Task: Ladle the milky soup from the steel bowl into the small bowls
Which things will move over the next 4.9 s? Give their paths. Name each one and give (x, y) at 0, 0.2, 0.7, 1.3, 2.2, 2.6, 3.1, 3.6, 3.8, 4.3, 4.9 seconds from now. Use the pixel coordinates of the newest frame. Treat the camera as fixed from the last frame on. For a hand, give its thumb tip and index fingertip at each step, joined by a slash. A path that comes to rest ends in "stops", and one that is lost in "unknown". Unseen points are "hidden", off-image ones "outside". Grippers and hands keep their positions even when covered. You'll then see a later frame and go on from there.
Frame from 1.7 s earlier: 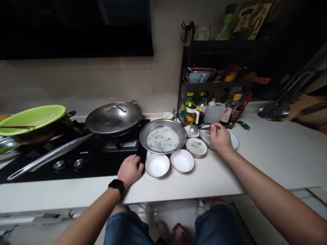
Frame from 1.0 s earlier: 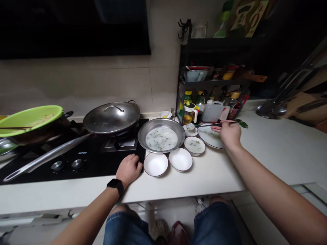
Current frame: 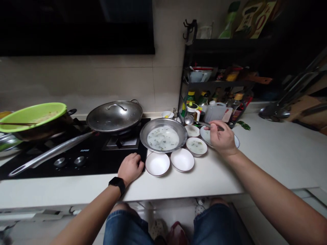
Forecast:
steel ladle: (202, 124) (204, 127) (208, 129) (197, 125) (204, 126) (206, 127) (206, 131) (211, 125) (202, 127) (191, 135) (204, 132)
right hand: (210, 125)/(206, 125) (211, 124)/(209, 125) (220, 122)/(220, 124) (209, 117)/(209, 120) (211, 122)/(216, 122) (210, 127)/(214, 127) (211, 128)/(216, 127) (217, 122)/(224, 122) (209, 124)/(215, 123) (194, 140)/(193, 139) (208, 131)/(211, 130)

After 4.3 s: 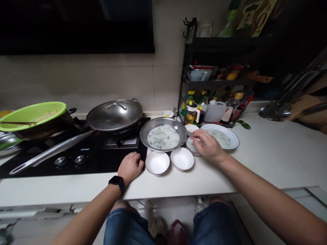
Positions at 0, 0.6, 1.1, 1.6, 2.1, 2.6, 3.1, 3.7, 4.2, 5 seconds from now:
steel ladle: (191, 134) (204, 131) (210, 127) (197, 129) (193, 132) (202, 133) (208, 129) (196, 129) (188, 135) (204, 132)
right hand: (194, 139)/(193, 138) (208, 130)/(211, 129) (216, 123)/(224, 124) (201, 125)/(207, 125) (200, 139)/(197, 139) (206, 132)/(207, 131) (215, 127)/(220, 126) (202, 124)/(207, 125) (195, 142)/(190, 141) (208, 129)/(212, 129)

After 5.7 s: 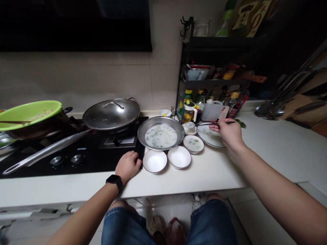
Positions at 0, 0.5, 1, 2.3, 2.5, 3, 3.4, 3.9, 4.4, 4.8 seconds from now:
steel ladle: (208, 124) (185, 129) (199, 124) (205, 127) (203, 128) (202, 129) (201, 130) (197, 131) (195, 131) (199, 132)
right hand: (216, 120)/(220, 120) (191, 128)/(193, 128) (203, 127)/(202, 127) (212, 123)/(217, 123) (209, 123)/(215, 123) (210, 124)/(216, 125) (207, 126)/(210, 126) (200, 130)/(199, 130) (198, 131)/(197, 131) (204, 128)/(209, 129)

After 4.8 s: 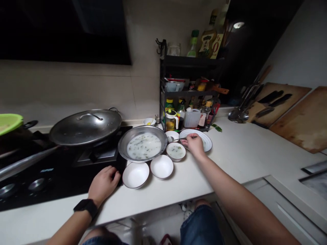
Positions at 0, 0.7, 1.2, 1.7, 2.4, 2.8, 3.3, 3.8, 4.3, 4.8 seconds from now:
steel ladle: (180, 140) (183, 133) (175, 137) (179, 138) (189, 131) (170, 139) (180, 133) (183, 138) (185, 130) (166, 142)
right hand: (185, 135)/(189, 135) (187, 129)/(192, 128) (180, 144)/(178, 143) (182, 138)/(182, 138) (194, 126)/(199, 125) (177, 133)/(180, 134) (184, 134)/(183, 135) (188, 133)/(192, 133) (192, 126)/(195, 125) (170, 146)/(170, 147)

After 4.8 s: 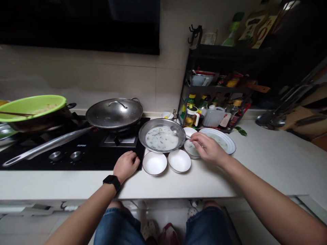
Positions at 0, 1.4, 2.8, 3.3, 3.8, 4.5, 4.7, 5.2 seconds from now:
steel ladle: (188, 137) (203, 128) (211, 131) (192, 133) (201, 131) (211, 128) (206, 127) (187, 140)
right hand: (193, 142)/(192, 142) (211, 123)/(215, 123) (219, 127)/(222, 125) (199, 130)/(199, 132) (205, 132)/(203, 133) (220, 125)/(225, 124) (213, 122)/(217, 123) (196, 147)/(191, 147)

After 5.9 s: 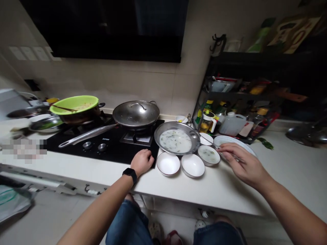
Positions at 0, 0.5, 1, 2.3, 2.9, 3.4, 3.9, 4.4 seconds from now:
steel ladle: (214, 144) (236, 159) (240, 152) (237, 159) (241, 156) (216, 138) (193, 145) (238, 159)
right hand: (226, 153)/(220, 152) (247, 157)/(246, 159) (255, 149)/(259, 149) (245, 162)/(244, 162) (258, 155)/(263, 154) (227, 132)/(232, 134) (200, 154)/(196, 153) (250, 162)/(246, 164)

